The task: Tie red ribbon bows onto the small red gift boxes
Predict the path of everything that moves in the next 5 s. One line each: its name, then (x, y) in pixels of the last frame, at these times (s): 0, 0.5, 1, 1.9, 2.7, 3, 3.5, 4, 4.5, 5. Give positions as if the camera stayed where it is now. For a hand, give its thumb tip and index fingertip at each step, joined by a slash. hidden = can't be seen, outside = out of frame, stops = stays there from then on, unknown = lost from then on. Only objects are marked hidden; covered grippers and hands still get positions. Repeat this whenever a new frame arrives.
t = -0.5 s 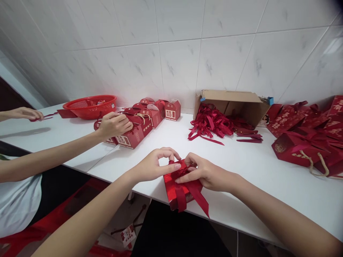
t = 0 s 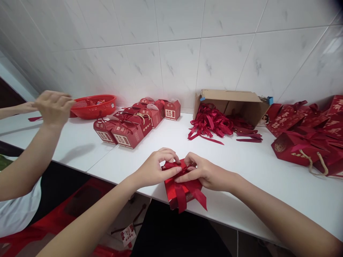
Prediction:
small red gift box with ribbon bow: (181, 184) (179, 185) (181, 186) (181, 186) (178, 191) (177, 194) (177, 189) stops
left hand: (181, 169)/(168, 172) (182, 168)/(180, 172) (183, 172)/(175, 176) (182, 171)/(174, 173) (181, 178)/(179, 179) (180, 179)/(174, 180) (178, 179)/(170, 179) (176, 181)/(170, 182) (177, 179)/(171, 180) (168, 174)/(162, 178)
right hand: (188, 180)/(177, 185) (190, 170)/(186, 172) (194, 161)/(198, 161) (194, 163)/(185, 162) (184, 175)/(190, 180) (181, 179)/(189, 184) (184, 170)/(192, 180) (186, 169)/(195, 179) (189, 170)/(197, 179) (187, 173)/(197, 177)

